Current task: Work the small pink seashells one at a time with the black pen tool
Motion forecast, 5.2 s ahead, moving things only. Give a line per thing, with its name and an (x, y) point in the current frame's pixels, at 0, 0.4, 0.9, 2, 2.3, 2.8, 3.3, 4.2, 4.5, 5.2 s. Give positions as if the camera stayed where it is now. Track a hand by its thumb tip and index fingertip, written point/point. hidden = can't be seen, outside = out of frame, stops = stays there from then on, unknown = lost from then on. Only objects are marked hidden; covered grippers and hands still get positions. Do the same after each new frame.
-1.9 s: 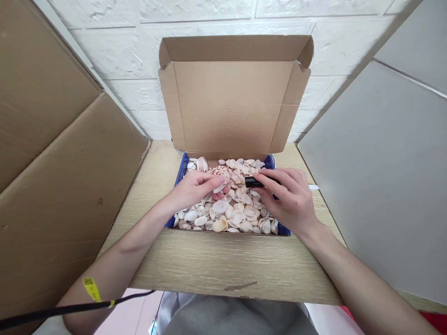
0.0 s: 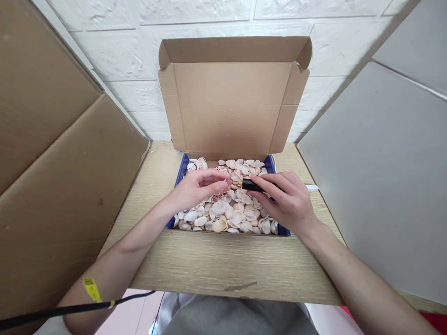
black pen tool with gold tip: (256, 185) (257, 187) (252, 194) (259, 187) (252, 191) (251, 193) (251, 193) (253, 190) stops
small pale pink seashell: (227, 183) (227, 193) (226, 193) (226, 184) (227, 189) (228, 190) (227, 189) (220, 176) (225, 184) (224, 184)
left hand: (229, 184)/(230, 180) (231, 199)/(232, 192) (230, 202)/(234, 190) (230, 191)/(233, 183) (232, 196)/(234, 185) (230, 195)/(233, 189) (233, 197)/(236, 184) (226, 179)/(228, 170) (229, 188)/(235, 179) (227, 186)/(234, 178)
right hand: (253, 190)/(251, 179) (257, 189)/(252, 182) (247, 200)/(247, 185) (254, 188)/(256, 180) (248, 196)/(248, 182) (247, 201)/(245, 187) (248, 200)/(245, 186) (250, 195)/(247, 182) stops

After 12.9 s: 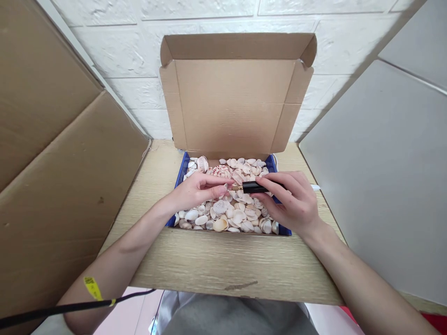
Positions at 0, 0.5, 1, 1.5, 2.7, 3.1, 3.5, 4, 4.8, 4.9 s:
black pen tool with gold tip: (257, 187) (257, 191) (254, 192) (256, 187) (250, 200) (251, 196) (256, 189) (267, 181) (263, 183) (263, 183)
left hand: (229, 190)/(236, 183) (228, 190)/(237, 182) (229, 183)/(232, 177) (228, 189)/(234, 181) (229, 184)/(232, 187) (228, 184)/(230, 184) (229, 186)/(229, 184) (227, 181)/(232, 180) (226, 187)/(235, 173) (228, 188)/(236, 175)
right hand: (255, 191)/(257, 182) (255, 192)/(256, 187) (251, 197)/(254, 186) (253, 192)/(258, 180) (246, 206)/(248, 194) (247, 201)/(251, 191) (251, 194)/(258, 185) (264, 182)/(267, 177) (257, 185)/(261, 180) (257, 185)/(262, 180)

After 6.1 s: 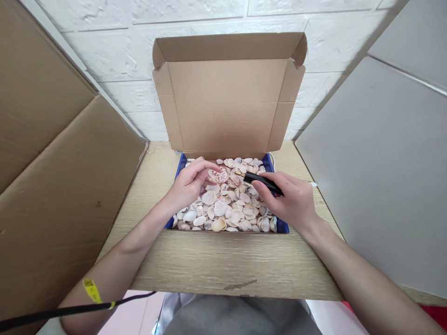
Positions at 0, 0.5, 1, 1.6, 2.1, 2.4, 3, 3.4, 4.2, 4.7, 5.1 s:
black pen tool with gold tip: (261, 181) (259, 182) (255, 189) (254, 190) (255, 185) (254, 184) (253, 184) (255, 180) (253, 183) stops
small pink speckled seashell: (212, 176) (215, 179) (218, 180) (220, 188) (220, 180) (221, 175) (222, 181) (222, 177) (223, 185) stops
left hand: (213, 168)/(219, 173) (219, 174)/(221, 174) (219, 174)/(224, 172) (221, 176)/(227, 178) (225, 184)/(229, 173) (222, 178)/(226, 171) (226, 187)/(228, 173) (225, 179)/(227, 170) (228, 195)/(230, 179) (227, 195)/(230, 178) (226, 193)/(227, 185)
right hand: (255, 182)/(259, 177) (253, 183)/(257, 180) (250, 189)/(255, 187) (249, 192)/(252, 187) (249, 191)/(255, 181) (249, 191)/(254, 178) (250, 190)/(251, 176) (252, 186)/(254, 174) (252, 187)/(251, 175) (253, 186)/(253, 173) (248, 190)/(252, 179)

